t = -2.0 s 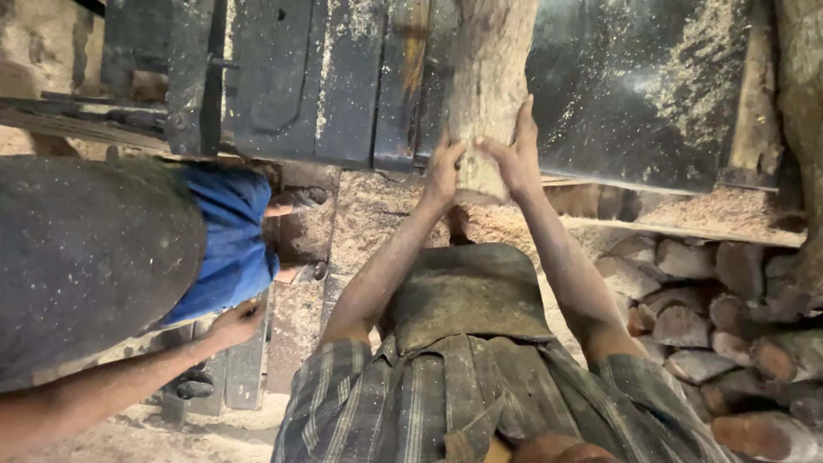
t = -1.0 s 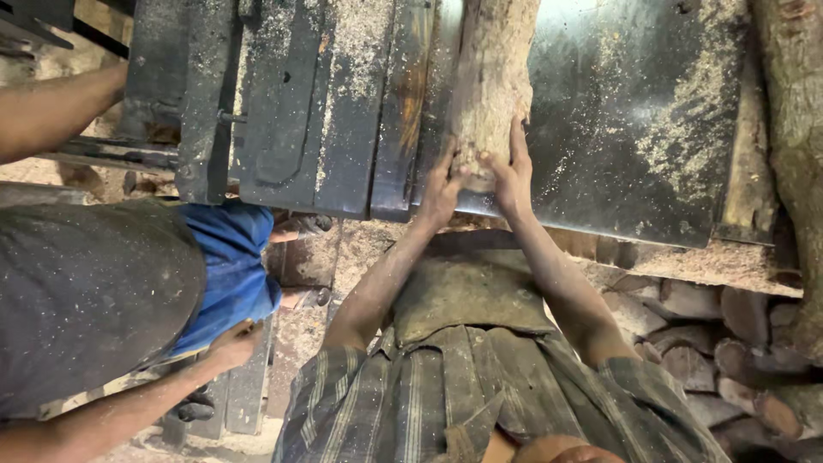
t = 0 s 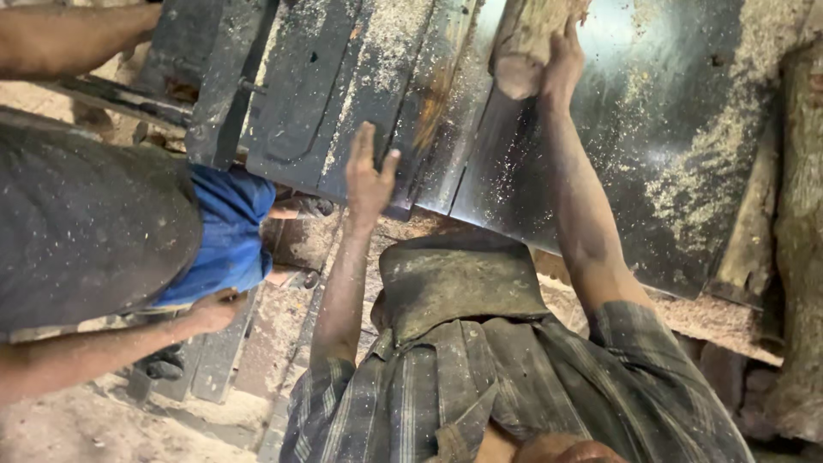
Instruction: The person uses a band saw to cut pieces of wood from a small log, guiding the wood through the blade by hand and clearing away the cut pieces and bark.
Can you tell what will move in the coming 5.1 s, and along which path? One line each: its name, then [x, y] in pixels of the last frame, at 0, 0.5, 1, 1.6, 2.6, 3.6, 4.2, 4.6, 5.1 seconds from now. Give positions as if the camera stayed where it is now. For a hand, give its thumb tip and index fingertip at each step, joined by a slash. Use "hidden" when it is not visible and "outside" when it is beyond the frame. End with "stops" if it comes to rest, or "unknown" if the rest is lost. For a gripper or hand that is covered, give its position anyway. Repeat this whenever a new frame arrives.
pale tan log: [534, 32] [568, 41] [605, 50] [535, 205] [489, 143] [488, 105] [489, 56] [487, 27] hidden
mossy greenish log: [800, 225] [800, 225] [800, 225] [800, 225] [800, 225] [800, 225] [800, 225] [800, 225] [794, 318]
left hand: [395, 152]/[368, 124] [390, 141]/[370, 116] [400, 183]/[381, 157] [471, 287]/[477, 289] [454, 249]/[447, 209] [433, 154]/[435, 129] [452, 42]/[445, 28] [455, 45]/[439, 24] [448, 258]/[437, 232]
right hand: [557, 32]/[575, 12] [654, 7]/[675, 7] [685, 42]/[696, 22] [491, 292]/[550, 244] [463, 202]/[505, 163] [488, 196]/[502, 170] [504, 163]/[514, 150] [718, 379]/[688, 349] [763, 458]/[772, 433]

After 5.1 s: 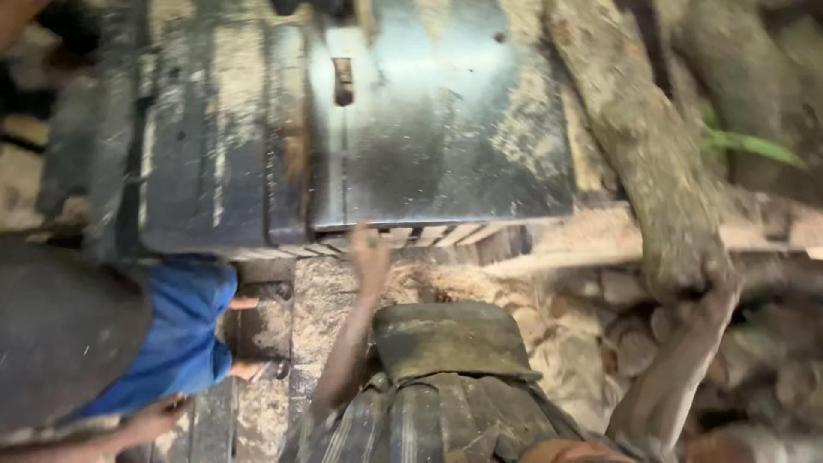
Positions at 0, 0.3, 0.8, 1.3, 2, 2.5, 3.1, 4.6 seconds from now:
mossy greenish log: [637, 135] [572, 137] [548, 117] [480, 140] [468, 166] [437, 229] [410, 220] [383, 149]
left hand: [385, 234]/[367, 218] [539, 277]/[533, 228] [542, 270]/[553, 209] [468, 254]/[441, 221] [441, 276]/[457, 269] [423, 385]/[430, 356] [415, 378]/[397, 340] [385, 263]/[387, 243]
right hand: [710, 267]/[710, 247] [612, 305]/[601, 288] [520, 233]/[493, 235] [518, 251]/[512, 242] [478, 291]/[483, 260] [451, 408]/[473, 342] [431, 389]/[462, 321] [404, 268]/[434, 219]

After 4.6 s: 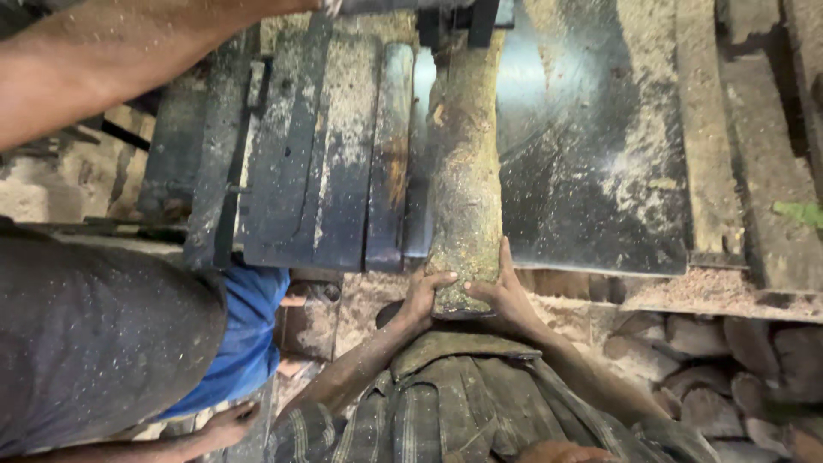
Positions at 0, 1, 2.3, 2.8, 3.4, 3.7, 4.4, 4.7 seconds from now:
mossy greenish log: [465, 161] [457, 144] [458, 122] [465, 41] [513, 79] [556, 193] [480, 298] [483, 299]
left hand: [452, 277]/[454, 257] [448, 255]/[443, 240] [377, 181]/[354, 165] [352, 184]/[331, 168] [358, 214]/[341, 201] [375, 244]/[353, 227] outside/[463, 403] outside/[462, 417]
right hand: [471, 287]/[506, 242] [473, 259]/[498, 220] [481, 86]/[473, 91] [515, 12]/[509, 11] [613, 78]/[634, 81] [538, 170]/[579, 139] [465, 419]/[510, 353] [465, 425]/[508, 363]

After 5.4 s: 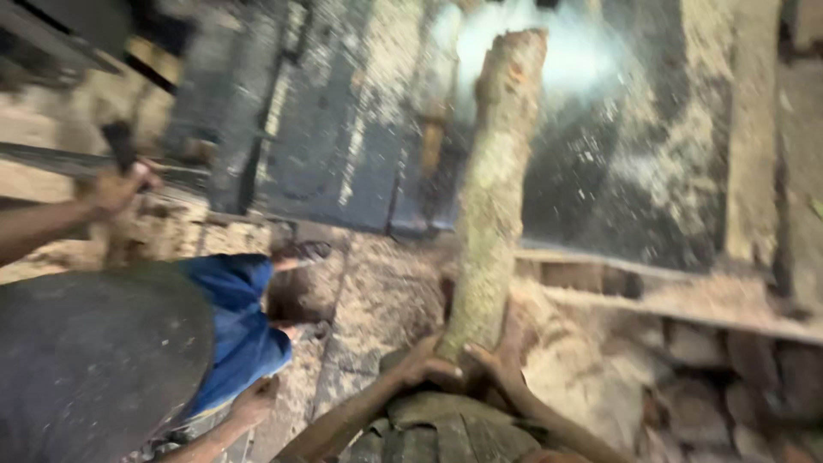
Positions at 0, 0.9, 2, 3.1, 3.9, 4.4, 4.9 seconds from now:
mossy greenish log: [495, 193] [496, 149] [505, 59] outside [504, 219] [481, 230] [482, 226]
left hand: [455, 372]/[463, 331] [473, 264]/[463, 218] [481, 134]/[450, 89] [390, 117]/[375, 96] [459, 282]/[476, 289] [427, 309]/[447, 310] [432, 308]/[455, 311]
right hand: [468, 350]/[513, 300] [477, 229]/[519, 187] [529, 39]/[542, 24] [624, 7]/[628, 10] [474, 284]/[521, 245] [445, 316]/[491, 268] [451, 314]/[493, 267]

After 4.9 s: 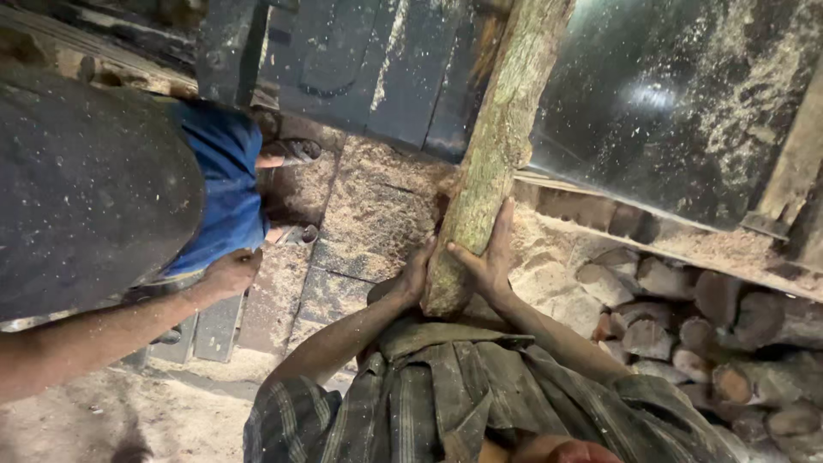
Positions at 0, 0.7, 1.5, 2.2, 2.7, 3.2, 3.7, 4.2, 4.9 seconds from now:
mossy greenish log: [499, 148] [486, 98] outside outside outside hidden hidden hidden hidden
log with sprouting green leaves: hidden hidden hidden hidden hidden hidden [783, 257] [752, 153] [756, 88]
left hand: [430, 237]/[455, 242] [441, 229]/[426, 180] [454, 80]/[429, 23] outside outside [425, 128]/[400, 76] [499, 169]/[503, 136] [673, 156]/[687, 118] [732, 128]/[719, 66]
right hand: [453, 247]/[509, 199] [457, 225]/[505, 154] [455, 122]/[499, 32] [471, 40]/[508, 12] [494, 134]/[517, 111] [679, 282]/[670, 280] outside [726, 271]/[717, 255] [773, 147]/[788, 140]

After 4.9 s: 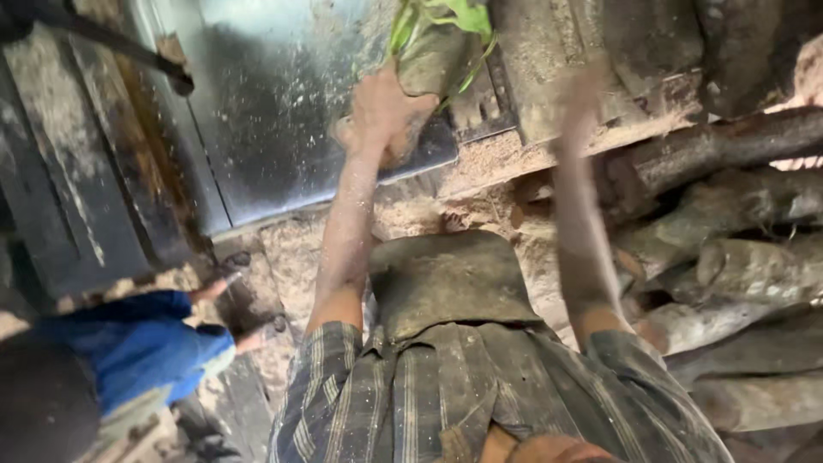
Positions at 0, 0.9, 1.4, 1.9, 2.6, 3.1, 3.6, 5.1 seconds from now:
log with sprouting green leaves: [431, 58] [349, 217] [310, 275] [275, 263] [243, 233] [204, 183] [178, 143] [243, 125]
left hand: [439, 103]/[393, 59] [366, 262]/[390, 249] [305, 328]/[330, 300] [326, 352]/[332, 316] [299, 321]/[303, 290] [268, 267]/[284, 249] [234, 208]/[262, 197] [246, 223]/[247, 201]
right hand: [501, 81]/[520, 57] [400, 308]/[391, 267] [380, 414]/[368, 343] [355, 354]/[356, 334] [328, 322]/[332, 306] [293, 270]/[295, 253] [269, 205]/[270, 193] [310, 162]/[314, 152]

